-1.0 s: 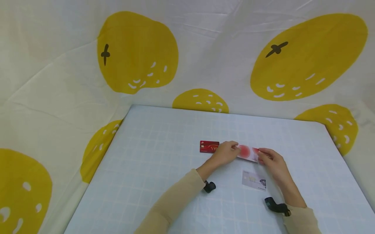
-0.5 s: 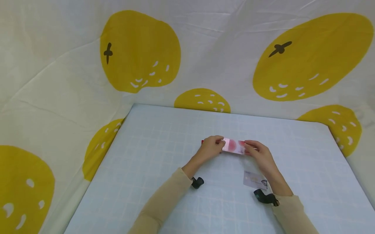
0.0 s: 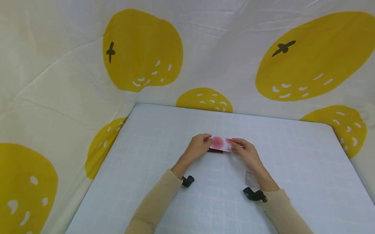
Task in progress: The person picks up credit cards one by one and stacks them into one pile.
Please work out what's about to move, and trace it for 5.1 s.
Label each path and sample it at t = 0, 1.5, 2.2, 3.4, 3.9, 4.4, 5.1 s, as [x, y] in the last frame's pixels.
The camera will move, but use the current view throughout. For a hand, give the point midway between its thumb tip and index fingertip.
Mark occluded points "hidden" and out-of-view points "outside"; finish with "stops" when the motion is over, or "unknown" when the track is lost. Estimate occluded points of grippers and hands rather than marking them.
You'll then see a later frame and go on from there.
white card with red circles: [221, 144] [213, 145] stops
left hand: [211, 138] [204, 141] [205, 142] [205, 144] [218, 153] [237, 164] [253, 179]
right hand: [233, 142] [223, 143] [223, 144] [226, 145] [241, 156] [260, 168] [269, 182]

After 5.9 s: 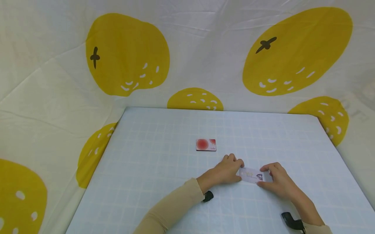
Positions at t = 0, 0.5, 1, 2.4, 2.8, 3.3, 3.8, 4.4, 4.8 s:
pale lavender card: [251, 175] [251, 176] [252, 175] [239, 160] [228, 150] [213, 141] [206, 141] [205, 144] [206, 144]
left hand: [243, 175] [244, 175] [243, 174] [229, 155] [218, 146] [202, 137] [195, 136] stops
right hand: [260, 179] [261, 179] [261, 177] [251, 157] [239, 147] [224, 138] [218, 139] stops

